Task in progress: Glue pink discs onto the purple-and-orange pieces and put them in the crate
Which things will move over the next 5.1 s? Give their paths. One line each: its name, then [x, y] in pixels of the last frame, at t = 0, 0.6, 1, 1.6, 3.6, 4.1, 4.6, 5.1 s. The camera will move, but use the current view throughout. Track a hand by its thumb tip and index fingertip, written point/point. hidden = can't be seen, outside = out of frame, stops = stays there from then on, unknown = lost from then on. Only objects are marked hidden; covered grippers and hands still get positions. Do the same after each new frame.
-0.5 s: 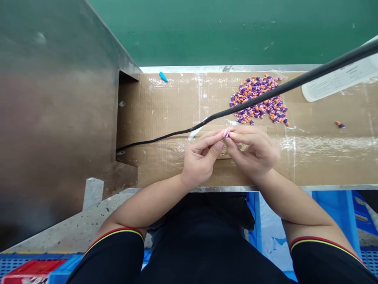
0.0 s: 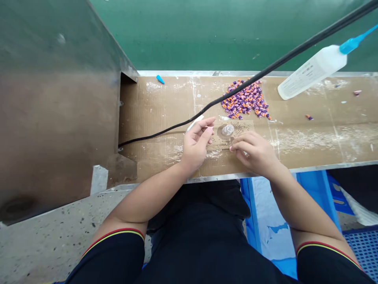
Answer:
purple-and-orange piece: [231, 148] [235, 163] [286, 177] hidden hidden hidden hidden hidden
purple-and-orange piece: hidden hidden hidden hidden hidden [238, 106] [238, 116] [232, 127]
small pink disc: hidden hidden hidden hidden hidden hidden [157, 207] [229, 135]
left hand: [212, 129]/[215, 120] [215, 128]/[216, 126] [220, 127]/[218, 127] [217, 124]/[214, 125] unknown
right hand: [233, 147]/[229, 152] [235, 165]/[232, 164] [287, 172]/[284, 174] [255, 160]/[258, 159] [228, 116]/[227, 118] [240, 107]/[234, 108] [236, 115]/[235, 119] [236, 126]/[232, 130]

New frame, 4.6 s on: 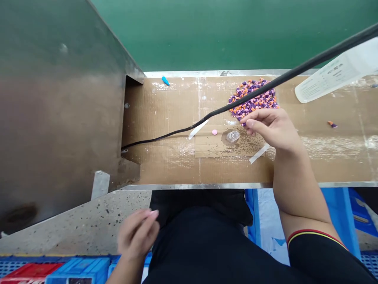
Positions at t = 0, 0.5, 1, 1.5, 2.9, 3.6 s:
purple-and-orange piece: [244, 124] [237, 134] [237, 132] [237, 129] [218, 137] [221, 138]
small pink disc: [155, 213] [232, 145] [223, 140] [219, 139] [216, 137] [219, 136]
left hand: [150, 206]/[150, 209] [231, 147]/[237, 146] [227, 144]/[227, 138] [225, 140]/[222, 137] [217, 140]/[217, 136] [218, 147]/[223, 138]
right hand: [242, 123]/[240, 126] [241, 134]/[236, 137] [239, 134]/[236, 136] [239, 131]/[236, 133] [219, 139]/[218, 138] [220, 142]/[218, 141]

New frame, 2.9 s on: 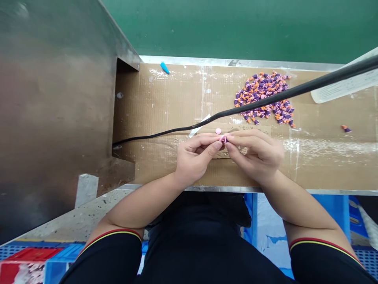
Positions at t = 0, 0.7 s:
left hand: [224, 144]/[224, 139] [224, 152]/[232, 142]

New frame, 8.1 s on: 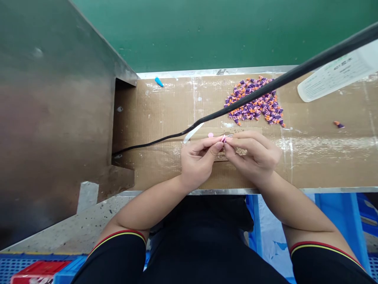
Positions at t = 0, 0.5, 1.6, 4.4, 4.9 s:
purple-and-orange piece: [224, 140] [228, 138] [257, 178] hidden hidden
small pink disc: [223, 139] [226, 136] [256, 177] hidden hidden
right hand: [226, 140]/[226, 145] [227, 140]/[226, 143] [260, 182]/[258, 178] [237, 119]/[235, 119] [247, 135]/[243, 134]

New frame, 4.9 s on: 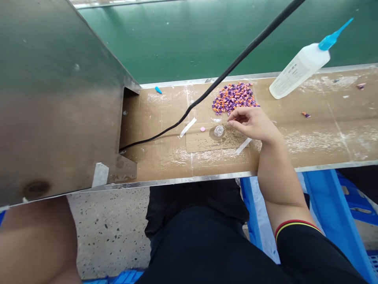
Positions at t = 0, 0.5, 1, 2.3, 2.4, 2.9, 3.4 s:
purple-and-orange piece: [229, 121] [219, 128] [223, 121] [204, 124] [201, 124] stops
small pink disc: hidden [156, 191] [213, 133] [198, 123] stops
right hand: [229, 123]/[228, 124] [223, 128]/[217, 131] [225, 121]/[221, 123] [205, 127]/[203, 125] [203, 128]/[201, 125] [203, 128]/[199, 127] [202, 129]/[201, 130]

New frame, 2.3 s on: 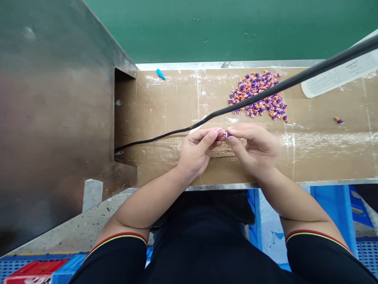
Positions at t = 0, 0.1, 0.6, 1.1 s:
left hand: [220, 131]/[221, 132] [219, 132]/[219, 133] [219, 135]/[219, 134] [223, 140]/[225, 137]
right hand: [228, 137]/[228, 137] [225, 138]/[225, 137] [224, 138]/[223, 139] [223, 140]/[225, 144]

